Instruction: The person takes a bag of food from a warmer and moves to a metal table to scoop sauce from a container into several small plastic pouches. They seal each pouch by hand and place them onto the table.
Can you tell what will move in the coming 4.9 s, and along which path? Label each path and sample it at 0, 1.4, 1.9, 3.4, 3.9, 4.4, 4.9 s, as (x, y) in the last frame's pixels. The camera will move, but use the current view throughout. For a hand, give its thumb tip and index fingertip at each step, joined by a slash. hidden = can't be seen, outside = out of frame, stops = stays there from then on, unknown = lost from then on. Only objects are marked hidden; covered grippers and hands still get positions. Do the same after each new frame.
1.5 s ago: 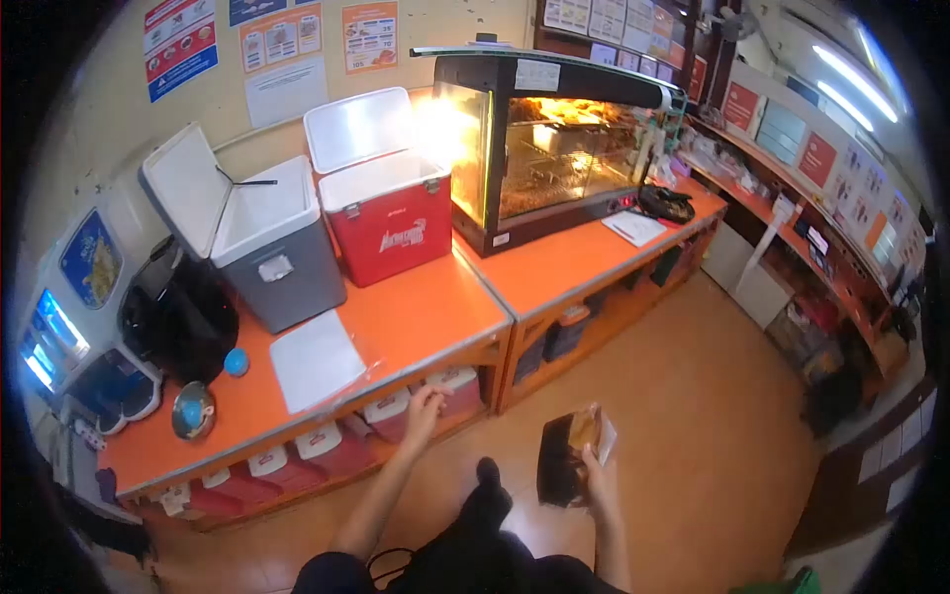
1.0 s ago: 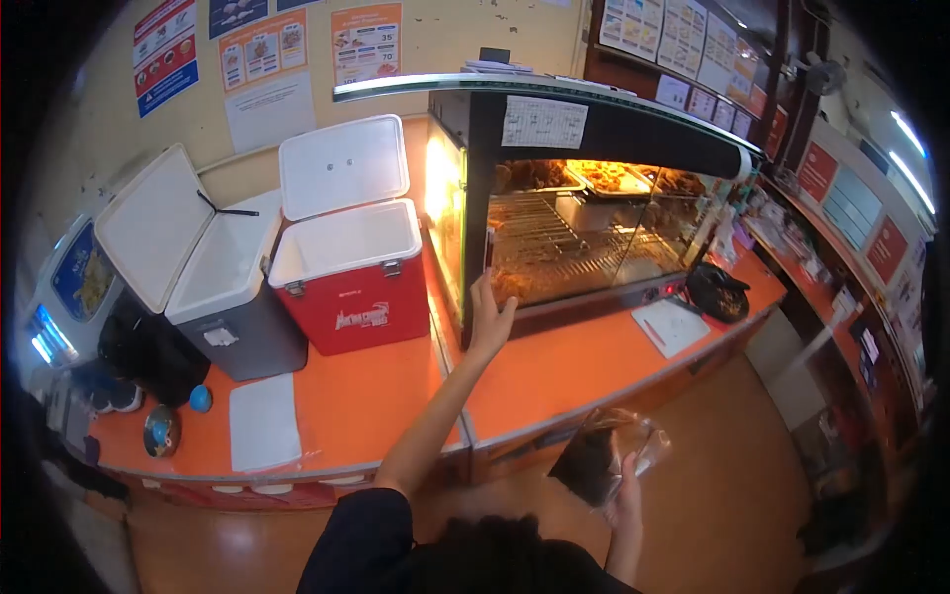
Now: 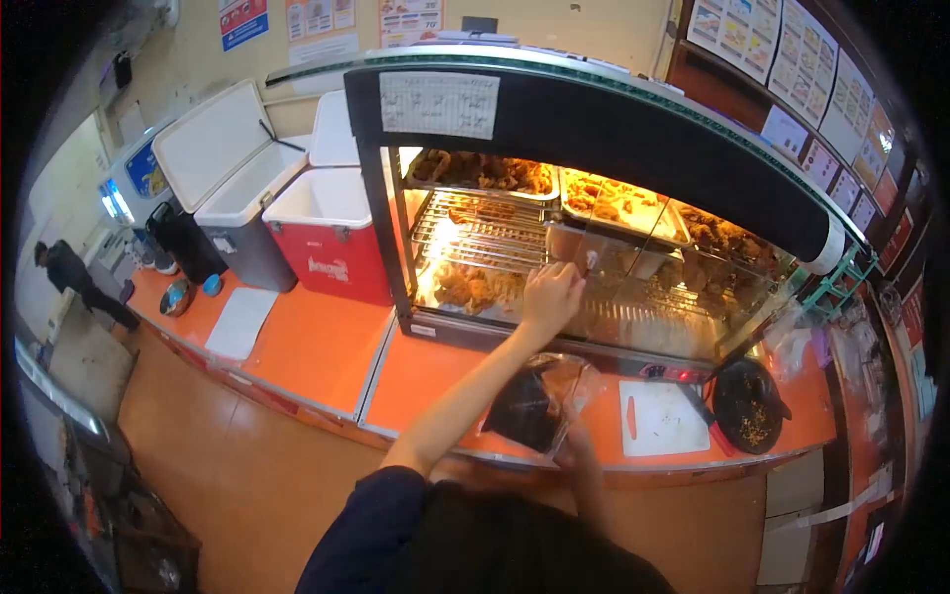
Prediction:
clear bag of food with dark box: (537, 404) (540, 298) (536, 295) (539, 294) (539, 294) hidden hidden
sliding glass warmer door: (653, 290) (647, 287) (647, 287) (647, 287) (628, 272) (523, 242) hidden
left hand: (580, 282)/(574, 280) (451, 377)/(455, 374) (462, 384)/(465, 380) (499, 415)/(501, 412) (441, 466)/(440, 465) (305, 537)/(306, 533) outside
right hand: (567, 398)/(546, 394) (560, 289)/(549, 291) (558, 280)/(555, 285) (560, 302)/(565, 291) (565, 270)/(571, 274) (445, 243)/(450, 219) (284, 389)/(283, 371)

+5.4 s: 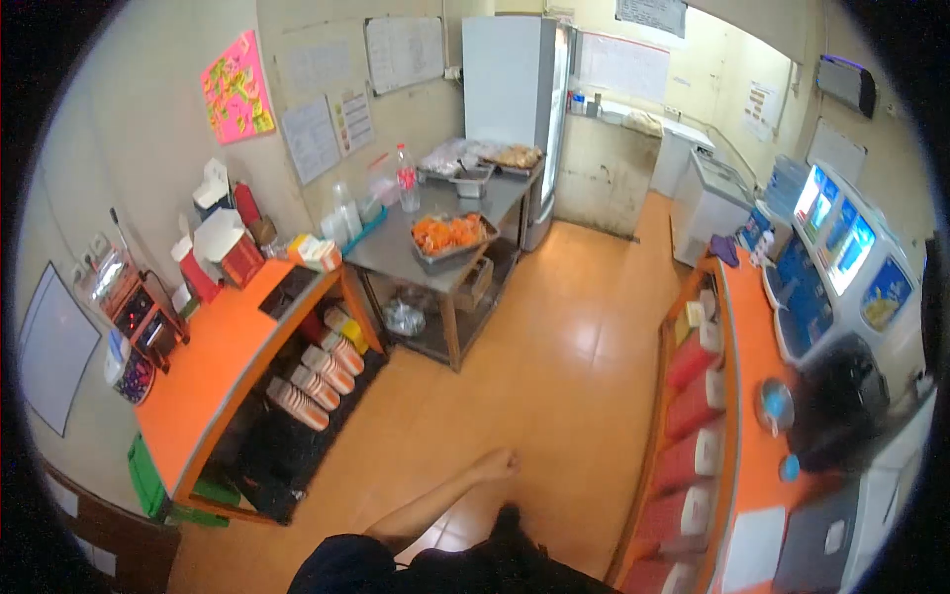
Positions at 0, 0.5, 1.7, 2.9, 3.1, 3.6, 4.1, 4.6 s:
metal tray of orange packets: (451, 238) (451, 238) (421, 249) stops
small black ladle: hidden (467, 156) (474, 142) (470, 152) (478, 153) (481, 140) stops
small clear plastic pouch: hidden hidden (422, 158) (408, 186) (418, 165) (444, 162) (458, 176) (460, 182)
left hand: (515, 468)/(513, 466) (446, 293)/(438, 300) (398, 267)/(395, 274) (407, 182)/(404, 188) (418, 162)/(418, 165) (444, 159)/(436, 163) (454, 175)/(448, 182) (458, 182)/(449, 188)
right hand: (659, 538)/(667, 534) (571, 331)/(573, 335) (470, 161)/(472, 160) (484, 167)/(477, 164) (489, 167)/(484, 163) (483, 158)/(481, 159) (482, 158)/(481, 164) (486, 161)/(485, 166)

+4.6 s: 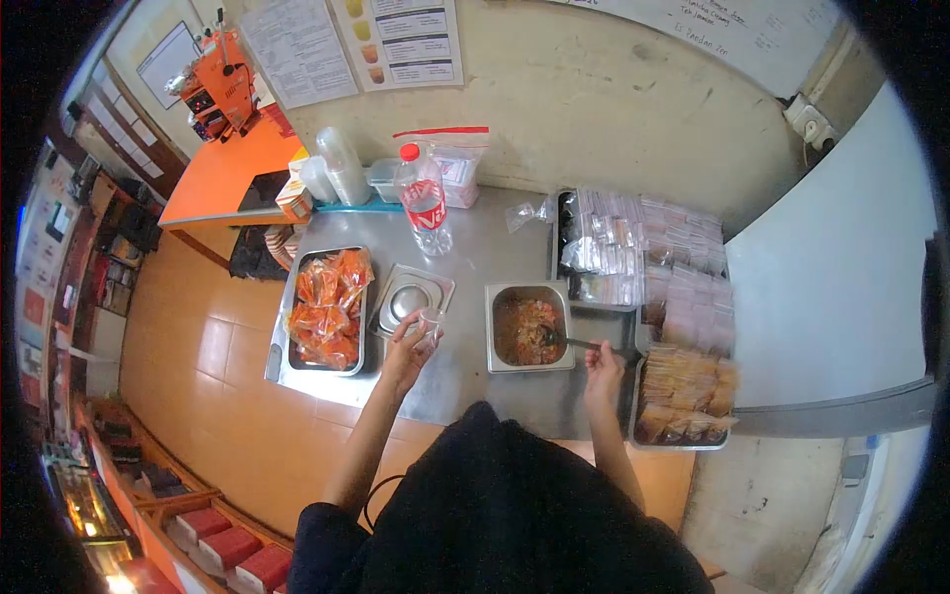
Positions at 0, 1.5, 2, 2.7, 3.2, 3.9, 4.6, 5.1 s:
small black ladle: (579, 343) (588, 319) (570, 317) (615, 309) (563, 344) stops
small clear plastic pouch: (426, 328) (520, 323) (533, 323) (531, 313) (520, 318) (521, 325) (507, 326) (501, 306)
left hand: (420, 324)/(419, 309) (525, 323)/(532, 306) (532, 323)/(538, 302) (523, 317)/(528, 297) (503, 316)/(507, 305) (508, 331)/(516, 323) (493, 310)/(493, 313) (483, 302)/(482, 294)
right hand: (608, 342)/(595, 343) (613, 311)/(601, 316) (571, 317)/(573, 317) (663, 317)/(645, 315) (546, 329)/(537, 333) (536, 327)/(534, 325) (523, 323)/(525, 312) (531, 300)/(532, 297)

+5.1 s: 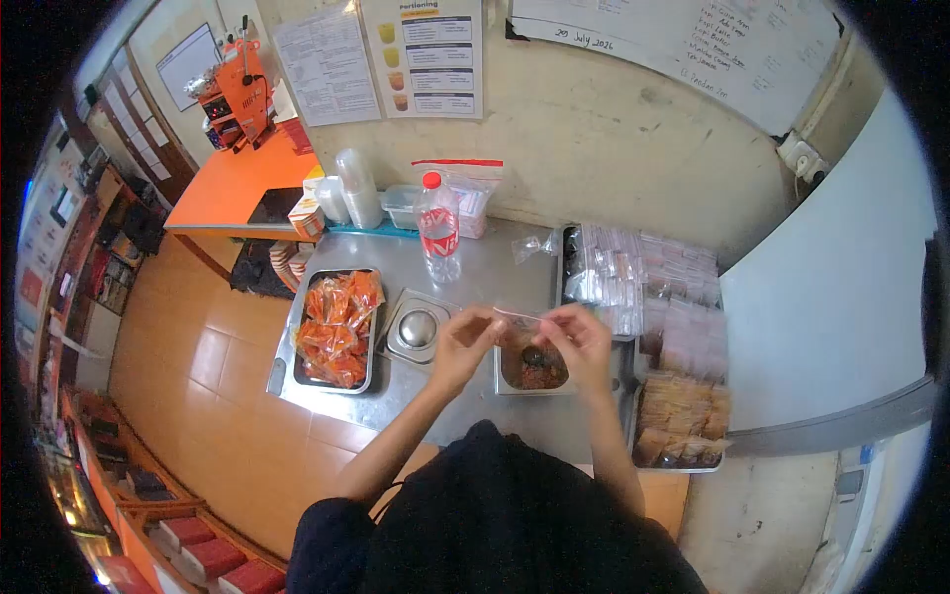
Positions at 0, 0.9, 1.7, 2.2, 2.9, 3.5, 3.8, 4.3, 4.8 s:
small black ladle: (561, 365) (561, 365) (561, 365) (561, 365) (561, 365) (552, 344) (537, 383) (556, 368) (570, 368)
small clear plastic pouch: (518, 328) (500, 334) (407, 358) (416, 366) stops
small clear plastic pouch: (527, 247) (527, 247) (527, 247) (533, 235) (481, 337) (479, 361) (483, 375) (484, 383) (474, 360)
left hand: (501, 324)/(500, 317) (485, 319)/(486, 313) (394, 344)/(397, 346) (399, 351)/(398, 349) (498, 353)/(493, 323) (475, 363)/(476, 343) (478, 376)/(479, 358) (484, 383)/(484, 364) (469, 363)/(471, 345)
right hand: (546, 324)/(547, 321) (516, 327)/(524, 321) (472, 364)/(478, 358) (529, 245)/(532, 256) (505, 321)/(507, 330) (566, 340)/(565, 343) (539, 388)/(539, 386) (586, 358)/(572, 366) (591, 370)/(584, 375)

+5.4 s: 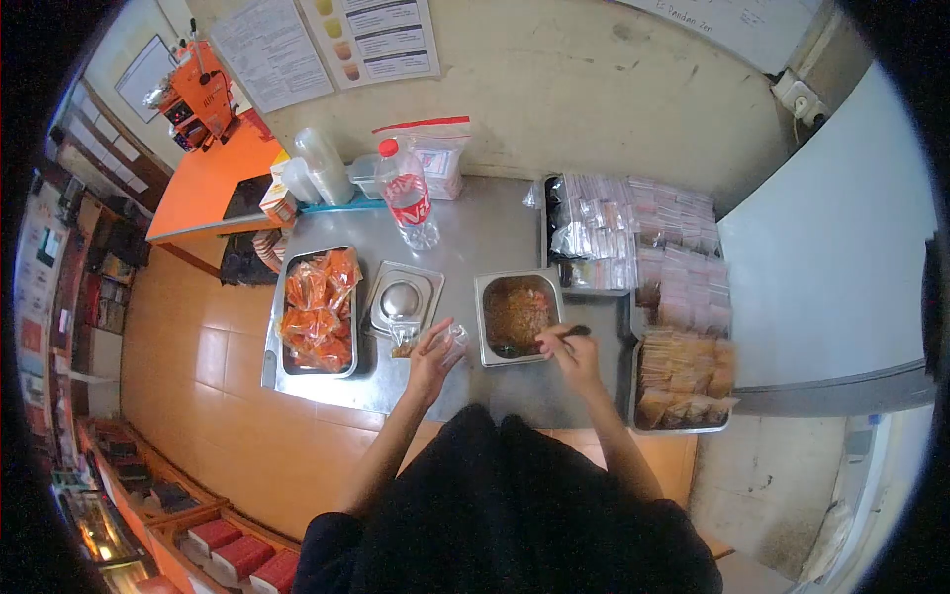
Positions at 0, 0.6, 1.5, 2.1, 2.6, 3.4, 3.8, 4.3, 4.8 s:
small black ladle: (540, 342) (533, 341) (546, 325) (574, 331) (526, 338) (565, 329) (573, 323) (578, 296) (561, 331)
small clear plastic pouch: (451, 339) (458, 344) (467, 352) (458, 331) (457, 338) (453, 338) (460, 328) (513, 314) (512, 318)
left hand: (448, 339)/(450, 321) (453, 342)/(453, 325) (462, 348)/(464, 331) (450, 327)/(453, 308) (454, 332)/(456, 314) (447, 329)/(452, 313) (457, 322)/(458, 302) (511, 312)/(511, 287) (520, 312)/(512, 284)
right hand: (548, 336)/(542, 343) (537, 341)/(536, 341) (583, 312)/(570, 321) (608, 327)/(596, 331) (532, 341)/(532, 336) (599, 323)/(587, 328) (611, 319)/(599, 325) (629, 301)/(612, 304) (570, 343)/(569, 335)

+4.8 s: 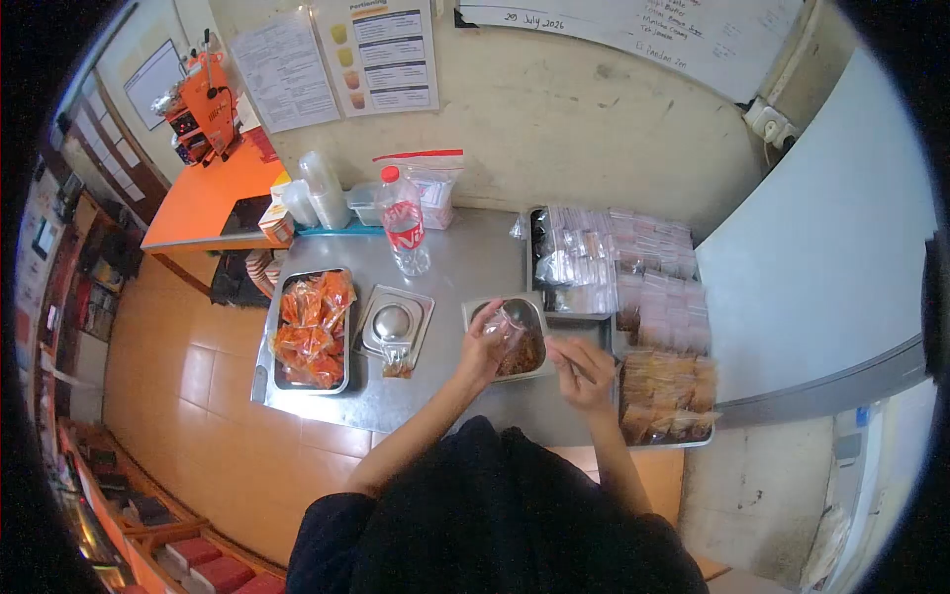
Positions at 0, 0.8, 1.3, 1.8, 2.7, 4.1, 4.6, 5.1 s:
small black ladle: (546, 339) (531, 348) (549, 336) hidden hidden (525, 323) stops
small clear plastic pouch: (502, 330) (502, 329) (487, 324) (497, 326) (501, 329) (492, 272) (480, 291) (456, 311)
left hand: (508, 329)/(500, 304) (505, 324)/(499, 303) (476, 321)/(477, 310) (487, 327)/(483, 319) (485, 328)/(485, 330) (480, 257)/(480, 252) (467, 277)/(470, 274) (445, 298)/(443, 295)
right hand: (555, 349)/(554, 342) (547, 367)/(545, 354) (589, 326)/(574, 331) (515, 327)/(507, 326) (516, 330)/(521, 332) (532, 262)/(538, 261) (505, 281)/(509, 278) (466, 298)/(473, 294)

